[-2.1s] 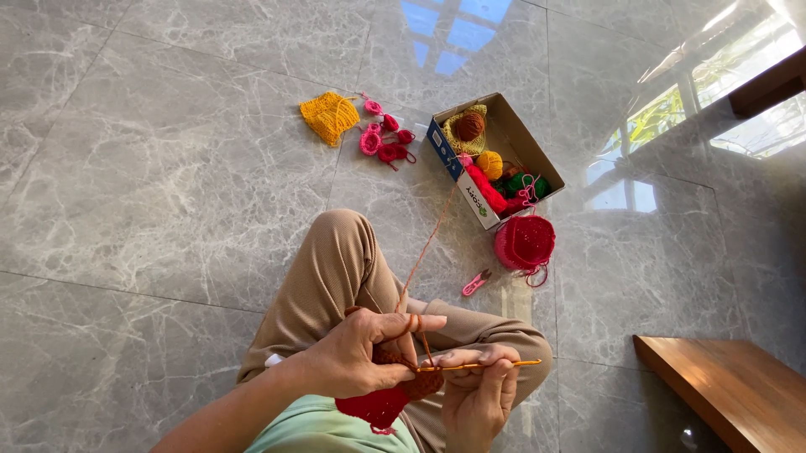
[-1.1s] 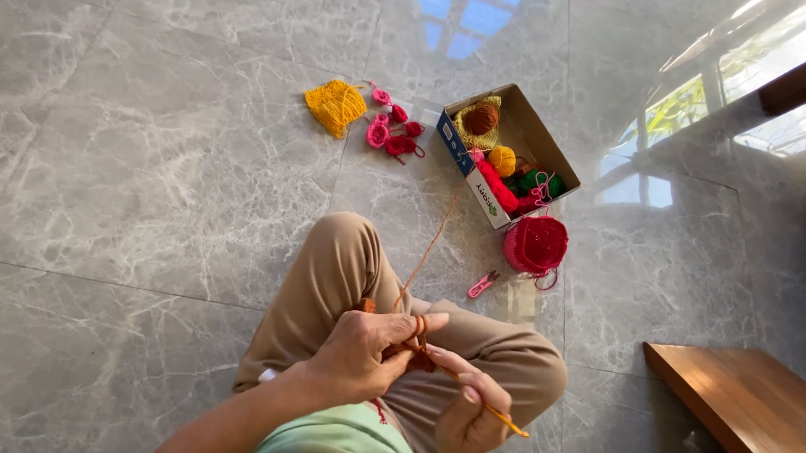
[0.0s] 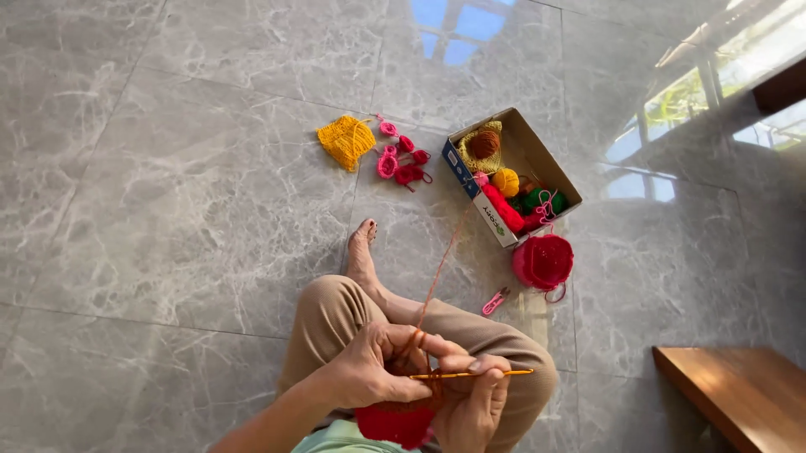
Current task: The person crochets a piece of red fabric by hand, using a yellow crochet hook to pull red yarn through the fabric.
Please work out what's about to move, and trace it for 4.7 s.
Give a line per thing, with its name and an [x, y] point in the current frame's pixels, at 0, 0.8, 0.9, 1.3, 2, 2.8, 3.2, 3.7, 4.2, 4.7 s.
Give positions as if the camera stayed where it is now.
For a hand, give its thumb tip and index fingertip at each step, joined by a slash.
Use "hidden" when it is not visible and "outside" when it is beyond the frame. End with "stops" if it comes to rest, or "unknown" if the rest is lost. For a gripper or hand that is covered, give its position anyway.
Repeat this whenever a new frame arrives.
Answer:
yellow crochet hook: [471, 374] [438, 410] [432, 398] [492, 414] [470, 393] [483, 434] [483, 393] [457, 401] [494, 435] [490, 407]
red and brown crocheted fabric: [401, 413] [387, 397] [392, 422] [395, 419] [425, 420] [435, 450] [431, 414] [424, 429] [398, 438] [407, 446]
left hand: [425, 394]/[453, 361] [421, 402]/[420, 324] [419, 400]/[419, 321] [412, 399]/[422, 376] [434, 425]/[420, 309] [411, 380]/[420, 328] [414, 452]/[433, 339] [442, 401]/[422, 315] [421, 421]/[444, 349] [431, 431]/[453, 377]
right hand: [501, 378]/[475, 371] [433, 406]/[430, 399] [426, 405]/[426, 399] [501, 413]/[491, 411] [490, 399]/[473, 388] [515, 426]/[490, 428] [513, 398]/[492, 391] [462, 408]/[461, 401] outside/[498, 431] [518, 415]/[495, 402]

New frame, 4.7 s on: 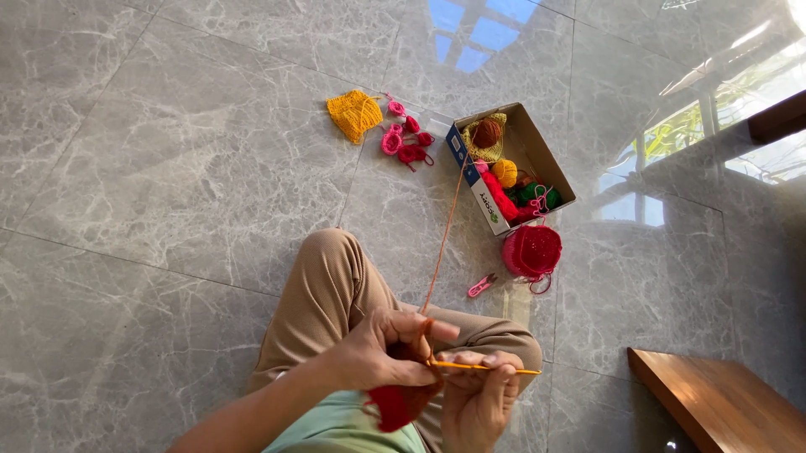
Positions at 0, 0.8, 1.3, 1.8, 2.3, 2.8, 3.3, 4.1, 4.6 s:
yellow crochet hook: [485, 367] [477, 357] [469, 367] [484, 362] [485, 365] [486, 387] [472, 390] [452, 388] [495, 388]
red and brown crocheted fabric: [403, 395] [411, 386] [406, 392] [395, 385] [393, 380] [404, 355] [418, 355] [397, 385] [393, 390]
left hand: [428, 383]/[452, 335] [419, 367]/[432, 284] [431, 381]/[424, 277] [418, 378]/[438, 296] [409, 368]/[442, 299] [414, 358]/[446, 313] [416, 353]/[445, 317] [424, 364]/[429, 278] [411, 371]/[445, 294]
right hand: [511, 376]/[490, 363] [503, 362]/[480, 353] [496, 390]/[483, 374] [511, 361]/[487, 357] [508, 365]/[487, 359] [485, 384]/[478, 374] [460, 378]/[460, 373] [456, 413]/[457, 393] [518, 400]/[500, 384]

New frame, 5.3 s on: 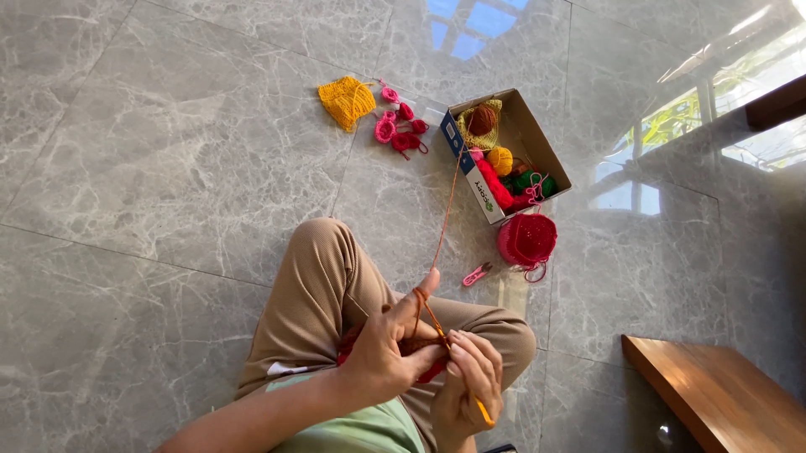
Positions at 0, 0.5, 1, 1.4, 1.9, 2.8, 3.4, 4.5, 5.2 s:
yellow crochet hook: [453, 357] [483, 390] [484, 360] [463, 368] [475, 369] [487, 407] [479, 381] [471, 389] [498, 390]
red and brown crocheted fabric: [413, 360] [400, 375] [410, 384] [412, 376] [426, 377] [396, 392] [427, 397] [411, 401] [396, 398]
left hand: [438, 355]/[438, 272] [422, 357]/[444, 306] [430, 360]/[449, 294] [443, 375]/[440, 280] [433, 365]/[446, 301] [408, 370]/[447, 320] [431, 389]/[465, 317] [425, 388]/[458, 318] [411, 385]/[451, 331]
right hand: [452, 360]/[453, 354] [490, 409]/[486, 381] [512, 370]/[491, 358] [467, 380]/[464, 368] [484, 382]/[473, 363] [500, 428]/[485, 402] [502, 397]/[485, 379] [487, 411]/[472, 386] [524, 403]/[504, 386]

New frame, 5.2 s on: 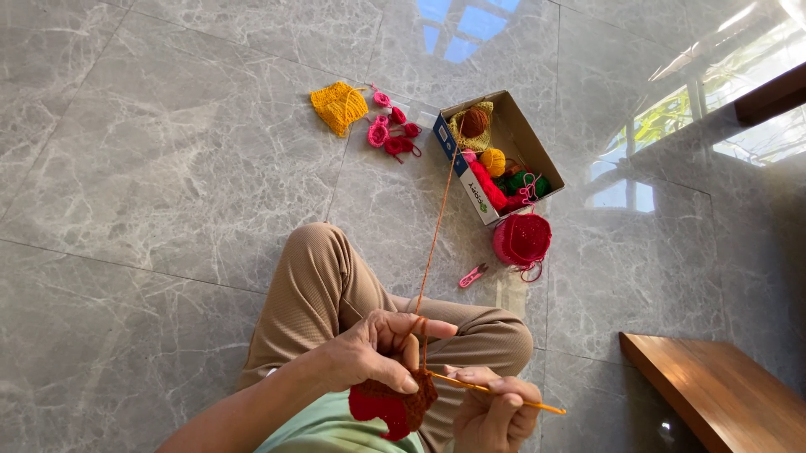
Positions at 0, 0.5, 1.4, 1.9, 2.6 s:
yellow crochet hook: [495, 391] [469, 385] [480, 394] [490, 401] [474, 354]
red and brown crocheted fabric: [393, 401] [420, 387] [399, 389] [378, 405] [417, 387]
left hand: [407, 388]/[447, 333] [435, 397]/[458, 321] [410, 369]/[437, 314] [388, 384]/[427, 360] [431, 351]/[438, 352]
right hand: [520, 405]/[501, 388] [487, 402]/[470, 379] [494, 417]/[483, 389] [522, 415]/[499, 400] [471, 366]/[476, 337]

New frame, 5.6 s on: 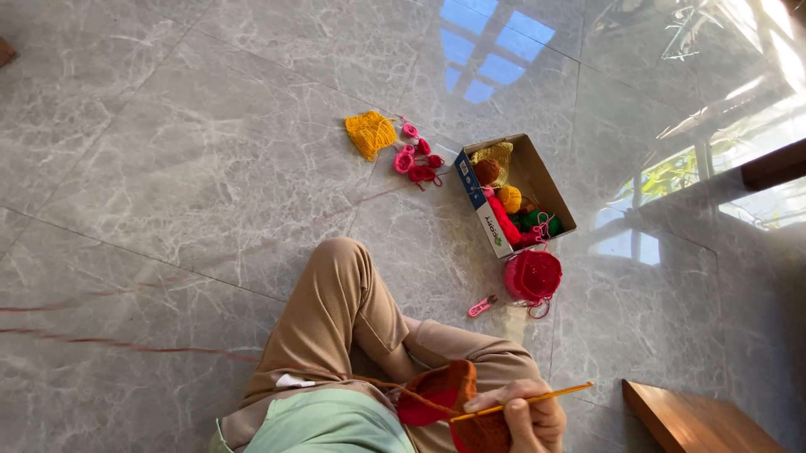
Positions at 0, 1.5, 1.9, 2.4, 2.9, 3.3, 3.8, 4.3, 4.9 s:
yellow crochet hook: [520, 403] [460, 335] [462, 340] [480, 346] [485, 355] [479, 355] [477, 358] [479, 368] [476, 364]
red and brown crocheted fabric: [451, 405] [346, 341] [337, 335] [358, 344] [356, 347] [373, 359] [379, 364] [359, 345] [359, 367]
right hand: [516, 398]/[506, 397] [456, 333]/[451, 329] [450, 335]/[446, 332] [474, 343]/[468, 338] [482, 350]/[477, 347] [478, 350]/[470, 345] [476, 354]/[467, 350] [471, 359]/[467, 355] [478, 365]/[468, 358]

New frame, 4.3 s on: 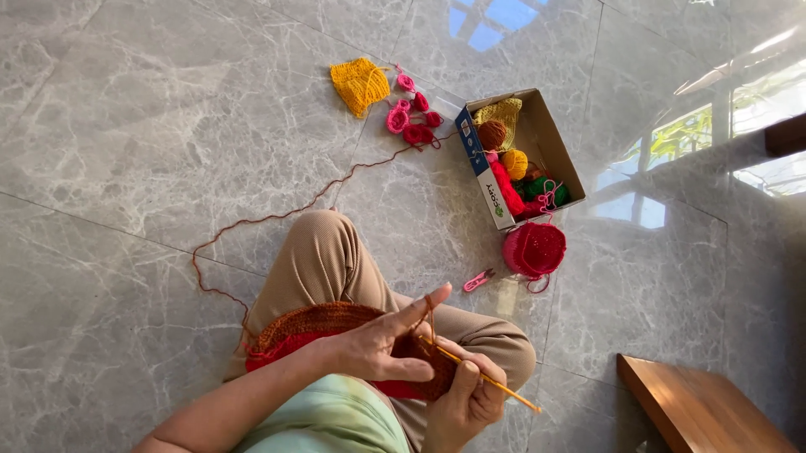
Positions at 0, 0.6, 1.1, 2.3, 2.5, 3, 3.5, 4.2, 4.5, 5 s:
yellow crochet hook: [480, 374] [476, 367] [473, 356] [483, 372] [474, 384] [455, 385] [486, 380] [445, 390] [467, 401] [487, 392]
red and brown crocheted fabric: [353, 346] [352, 367] [353, 372] [347, 362] [348, 362] [360, 381] [371, 385] [348, 373] [368, 392] [377, 398]
left hand: [424, 374]/[449, 292] [419, 374]/[437, 313] [426, 374]/[438, 325] [404, 360]/[431, 344] [406, 358]/[426, 346] [427, 364]/[438, 320] [413, 361]/[417, 342] [429, 370]/[421, 279] [420, 375]/[430, 283] [419, 373]/[442, 311]
right hand: [472, 364]/[468, 358] [478, 368]/[468, 359] [485, 364]/[475, 350] [476, 367]/[462, 363] [461, 371]/[456, 366] [446, 373]/[445, 368] [495, 382]/[474, 372] [436, 371]/[438, 362] [464, 401]/[455, 383] [495, 398]/[477, 382]

